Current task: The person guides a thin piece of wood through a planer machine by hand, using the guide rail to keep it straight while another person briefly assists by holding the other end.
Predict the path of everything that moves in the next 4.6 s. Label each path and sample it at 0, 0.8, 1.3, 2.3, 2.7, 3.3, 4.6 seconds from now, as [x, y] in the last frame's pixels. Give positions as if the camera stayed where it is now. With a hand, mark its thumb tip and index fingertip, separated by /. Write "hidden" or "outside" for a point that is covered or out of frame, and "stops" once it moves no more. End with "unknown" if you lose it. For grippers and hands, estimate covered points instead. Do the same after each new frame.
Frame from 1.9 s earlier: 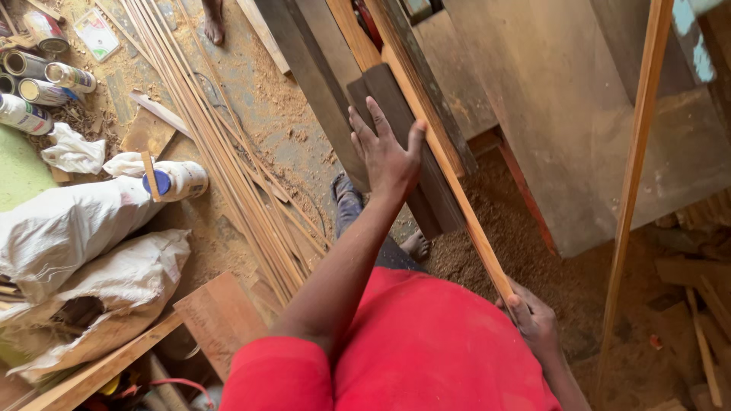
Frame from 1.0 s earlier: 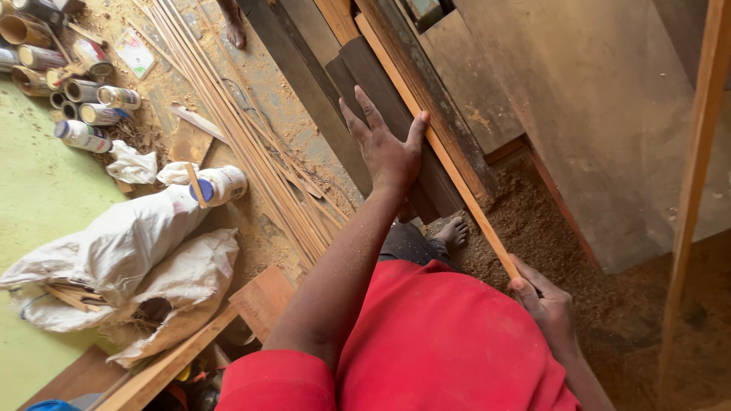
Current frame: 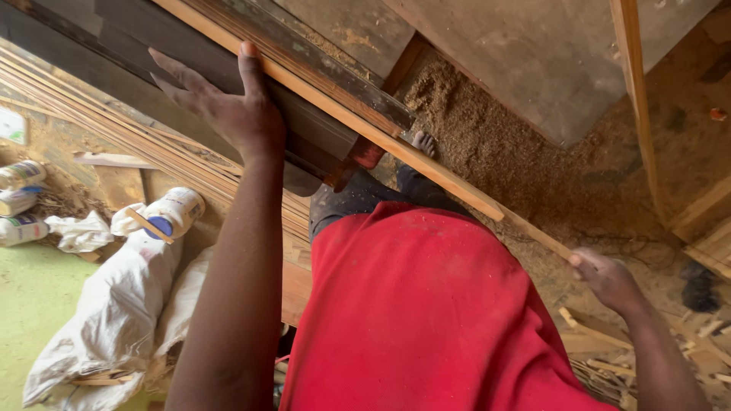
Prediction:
dark grooved wooden block: [228, 86] [225, 84] [228, 80] [221, 66] [227, 76] [219, 71] [204, 49]
light flat wooden slat: [314, 97] [318, 97] [321, 98] [319, 91] [306, 84] [301, 80] [243, 12]
long thin wooden strip: [531, 232] [522, 220] [513, 218] [493, 203] [524, 216] [499, 201] [464, 181]
left hand: [251, 51]/[155, 58] [231, 36]/[133, 46] [234, 35]/[140, 43] [230, 32]/[142, 40] [231, 27]/[139, 33] [224, 22]/[136, 34] [235, 3]/[134, 15]
right hand: [571, 254]/[570, 264] [562, 246]/[562, 258] [544, 236]/[544, 247] [507, 210]/[512, 224] [555, 235]/[569, 257] [505, 199]/[517, 219] [258, 67]/[249, 19]

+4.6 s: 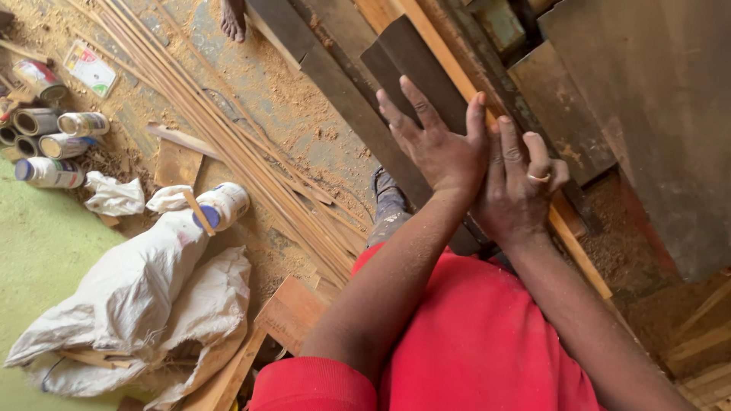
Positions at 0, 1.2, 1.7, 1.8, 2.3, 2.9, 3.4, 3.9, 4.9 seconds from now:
long thin wooden strip: [621, 320] [621, 320] [621, 320] [621, 320] [621, 320] [621, 320] [621, 320] [636, 305] [640, 300]
left hand: [483, 99]/[398, 80] [447, 142]/[473, 73] [444, 132]/[472, 70] [443, 132]/[473, 72] [446, 125]/[473, 68] [445, 132]/[473, 73] [445, 138]/[473, 75] [446, 139]/[476, 73] [448, 127]/[477, 70]
right hand: [475, 154]/[496, 120] [466, 155]/[488, 111] [460, 154]/[490, 110] stops

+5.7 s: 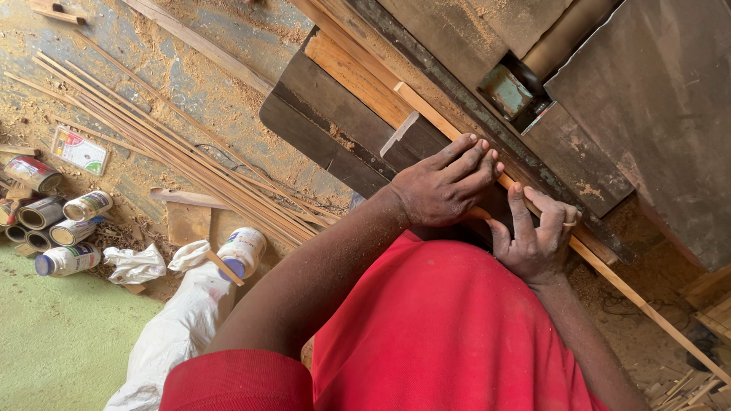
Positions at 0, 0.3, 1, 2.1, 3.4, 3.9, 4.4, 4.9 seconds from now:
dark grooved wooden block: [464, 192] [463, 192] [466, 190] [465, 193] [478, 184] [481, 186] stops
long thin wooden strip: [660, 322] [660, 322] [656, 324] [654, 318] [715, 320] [709, 322] [487, 63] [428, 30]
right hand: [488, 219]/[515, 183] [489, 219]/[515, 183] [490, 220]/[517, 185] [489, 220]/[515, 184] [475, 206]/[521, 176] [481, 212]/[528, 185] [486, 211]/[531, 187] [490, 212]/[531, 189]

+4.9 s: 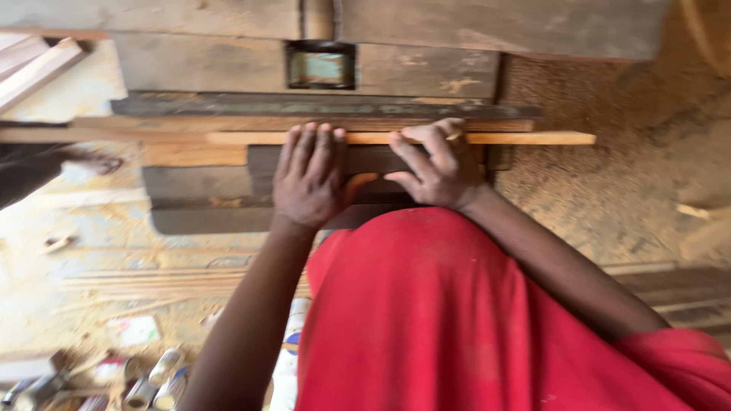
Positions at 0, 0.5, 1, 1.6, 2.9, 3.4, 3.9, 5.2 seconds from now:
light flat wooden slat: [400, 138] [388, 157] [380, 160] [379, 159] [376, 143] [384, 136] [384, 136] [403, 148]
long thin wooden strip: [131, 136] [90, 148] [86, 151] [95, 149] [126, 138] [132, 131] [130, 131] hidden
right hand: [387, 179]/[393, 137] [393, 179]/[399, 142] [391, 183]/[397, 140] [392, 182]/[397, 140] [381, 180]/[385, 140] [380, 181]/[382, 137] [378, 181]/[382, 137] [542, 143]/[568, 147]

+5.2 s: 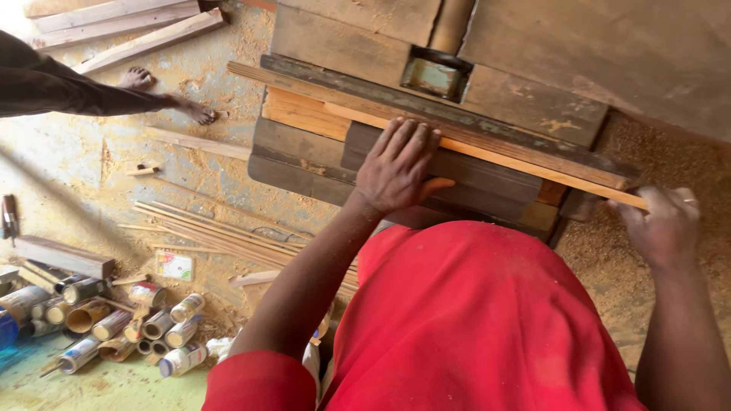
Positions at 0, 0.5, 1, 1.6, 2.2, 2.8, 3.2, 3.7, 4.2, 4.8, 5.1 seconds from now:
dark grooved wooden block: [440, 174] [452, 201] [441, 216] [428, 222] [452, 253] [503, 240] [503, 217] [425, 180] [428, 188] [465, 194] [417, 219]
light flat wooden slat: [482, 154] [531, 188] [541, 190] [613, 102] [633, 114] outside stops
left hand: [452, 181]/[436, 128] [462, 210]/[448, 168] [489, 244]/[497, 216] [477, 238]/[488, 185] [499, 221]/[470, 210] [511, 203]/[500, 190] [470, 214]/[409, 224] [396, 173]/[347, 189] [439, 153]/[365, 202] [464, 181]/[383, 194] [409, 222]/[397, 190]
right hand: [609, 203]/[635, 214] [638, 187]/[637, 189] [656, 197]/[663, 195] [680, 180]/[680, 178] [696, 189]/[716, 177] [572, 247]/[560, 213] [586, 236]/[579, 208] [579, 246]/[573, 233] [673, 223]/[663, 214] [560, 241]/[549, 209] [730, 139]/outside

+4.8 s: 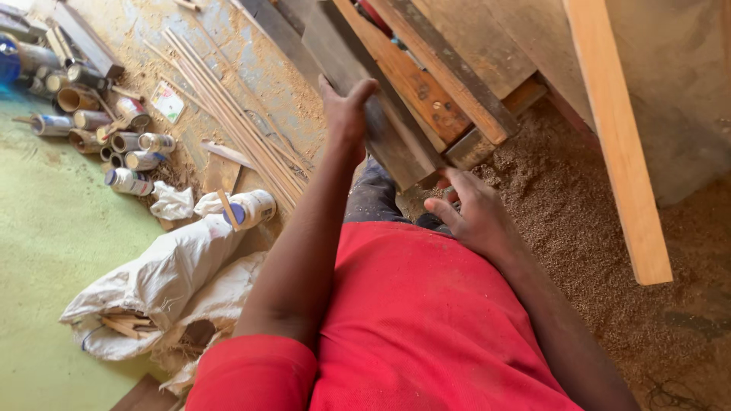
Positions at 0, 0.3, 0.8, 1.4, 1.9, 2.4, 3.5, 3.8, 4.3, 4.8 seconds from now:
dark grooved wooden block: [372, 97] [332, 108] [352, 94] [344, 90] [357, 89] [354, 84] [342, 94] [348, 89] [328, 85] [348, 69]
long thin wooden strip: hidden [446, 25] [370, 74] [441, 107] [415, 134] [414, 130] [454, 118] [447, 100] [456, 103] [415, 114]
left hand: [376, 82]/[321, 72] [313, 87]/[336, 80] [330, 71]/[343, 66] [325, 69]/[345, 67] [333, 60]/[358, 56] [359, 62]/[339, 62] [335, 64]/[292, 80] [345, 62]/[291, 72] [281, 78]/[317, 62] [308, 52]/[343, 44]
right hand: [433, 196]/[447, 170] [632, 164]/[647, 148] [454, 163]/[461, 124] [504, 172]/[508, 156] [491, 229]/[486, 198] [488, 223]/[483, 191] [525, 188]/[523, 160] [522, 172]/[523, 141] [556, 201]/[560, 174] [534, 251]/[523, 215]

